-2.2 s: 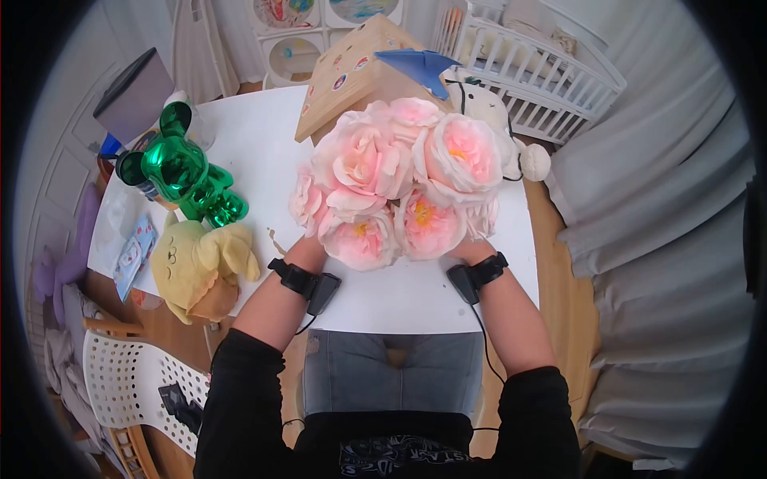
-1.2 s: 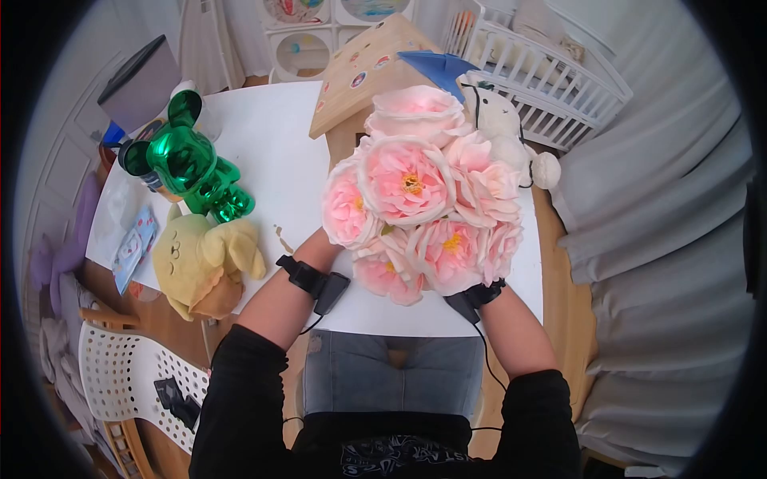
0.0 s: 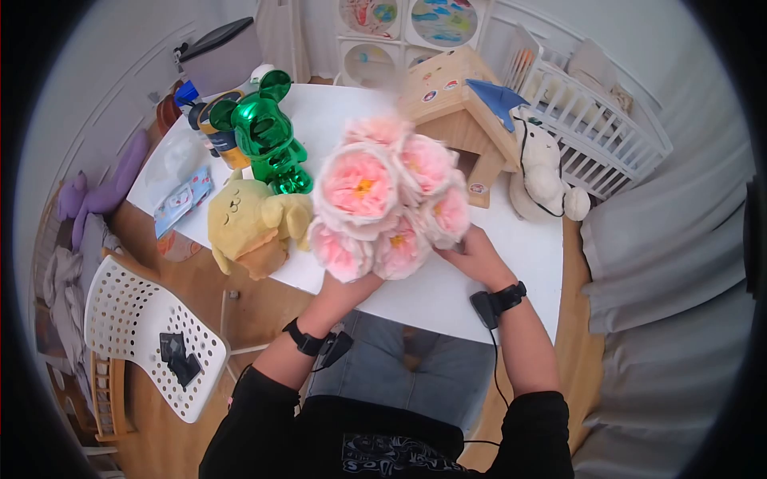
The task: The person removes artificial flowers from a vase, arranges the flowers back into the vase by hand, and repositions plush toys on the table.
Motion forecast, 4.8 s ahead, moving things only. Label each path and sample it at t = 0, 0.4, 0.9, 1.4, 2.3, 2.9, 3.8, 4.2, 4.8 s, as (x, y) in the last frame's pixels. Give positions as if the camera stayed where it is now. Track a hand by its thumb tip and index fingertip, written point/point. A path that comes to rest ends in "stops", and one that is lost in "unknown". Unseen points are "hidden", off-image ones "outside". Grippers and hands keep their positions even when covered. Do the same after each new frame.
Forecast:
pink flower bouquet: (386, 198) (325, 149) (337, 100) (348, 91) stops
clear glass vase: hidden (349, 214) (360, 157) (360, 150) (360, 150) (360, 150) hidden hidden hidden
yellow plush toy: (254, 224) (254, 224) (254, 224) (254, 224) (273, 243) (380, 255) (353, 193) (353, 192) (384, 183)
left hand: (395, 263)/(391, 226) (351, 215)/(343, 202) (358, 158)/(341, 148) (369, 237)/(368, 206) (229, 223)/(236, 205) (367, 241)/(343, 212) (349, 200)/(352, 152) (347, 198)/(347, 159) (376, 212)/(368, 160)

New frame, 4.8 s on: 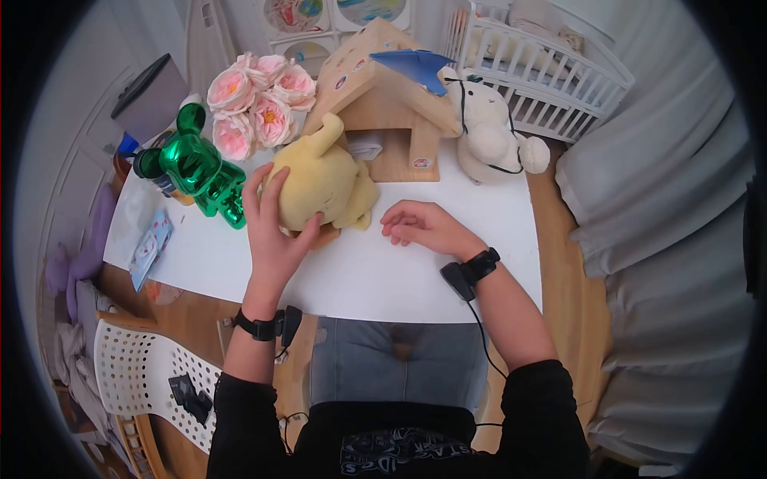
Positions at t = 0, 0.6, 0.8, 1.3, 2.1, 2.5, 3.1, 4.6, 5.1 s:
yellow plush toy: (320, 183) (309, 181) (306, 182) (301, 187) stops
white plush rabbit with green ribbon: (490, 129) (490, 129) (490, 129) (490, 129) (490, 129) (490, 129) (489, 130) (467, 161) (453, 175)
left hand: (312, 217)/(286, 168) (300, 216)/(268, 173) (298, 216)/(264, 173) (373, 275)/(378, 264) (427, 210)/(416, 212) (424, 211)/(411, 213) (423, 212)/(410, 214) (401, 178)/(412, 172) (406, 182)/(417, 169)
right hand: (395, 234)/(385, 225) (386, 243)/(362, 205) (384, 243)/(361, 204) (398, 225)/(385, 211) (429, 195)/(427, 205) (486, 156)/(476, 151) (495, 155)/(511, 154) (439, 221)/(458, 195) (436, 243)/(456, 197)

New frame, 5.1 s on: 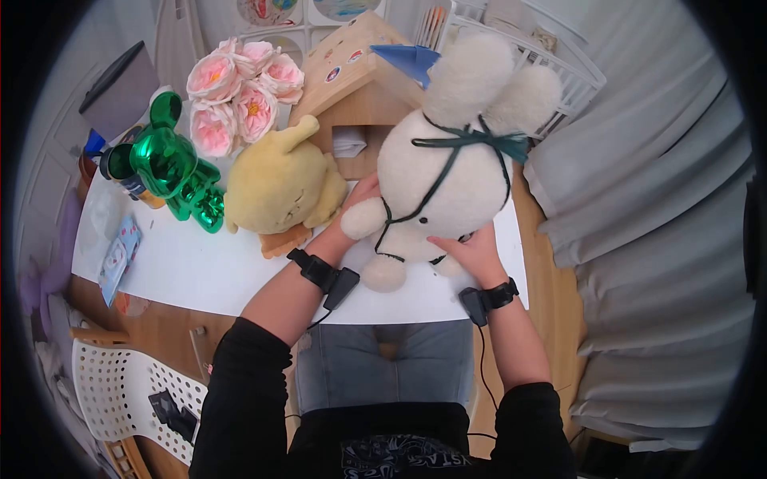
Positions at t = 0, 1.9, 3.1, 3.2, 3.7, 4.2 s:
white plush rabbit with green ribbon: (443, 174) (429, 168) (438, 168) (439, 167) (435, 165) (432, 165)

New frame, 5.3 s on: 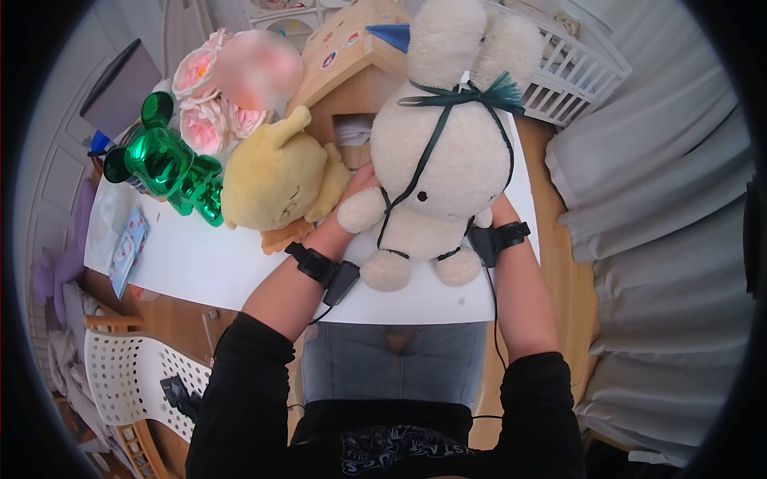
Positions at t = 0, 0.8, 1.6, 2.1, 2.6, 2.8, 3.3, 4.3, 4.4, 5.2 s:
white plush rabbit with green ribbon: (441, 156) (430, 185) (539, 154) (528, 127) (486, 144) (483, 142) (488, 125) (488, 117) stops
left hand: (396, 168)/(406, 156) (392, 195)/(396, 166) (401, 164)/(407, 177) (405, 166)/(408, 180) (409, 170)/(417, 170) (413, 187)/(421, 174) (414, 191)/(416, 189) stops

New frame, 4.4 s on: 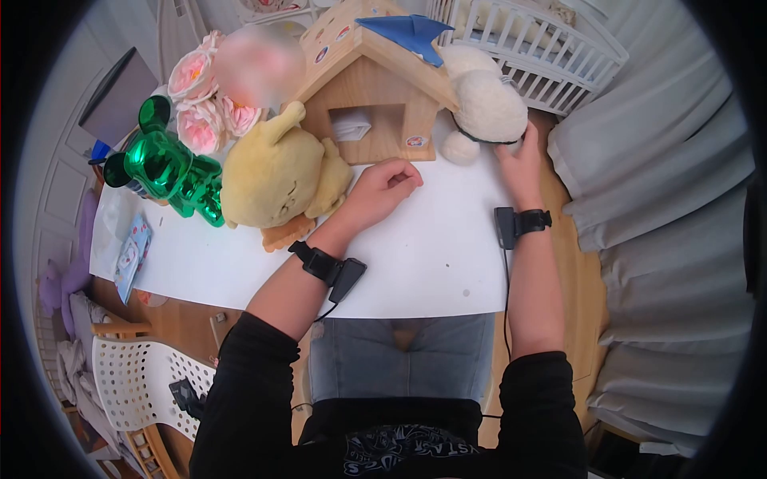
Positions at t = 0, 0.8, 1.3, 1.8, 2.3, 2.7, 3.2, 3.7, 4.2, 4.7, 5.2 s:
yellow plush toy: (283, 177) (283, 177) (283, 177) (283, 177) (283, 177) (283, 177) (283, 177) (283, 177) (283, 177) (289, 175) (271, 218)
right hand: (500, 141)/(524, 115) (501, 141)/(517, 120) (503, 141)/(524, 116) (503, 143)/(525, 116) (507, 139)/(521, 118) (489, 153)/(487, 146) (427, 192)/(421, 186) stops

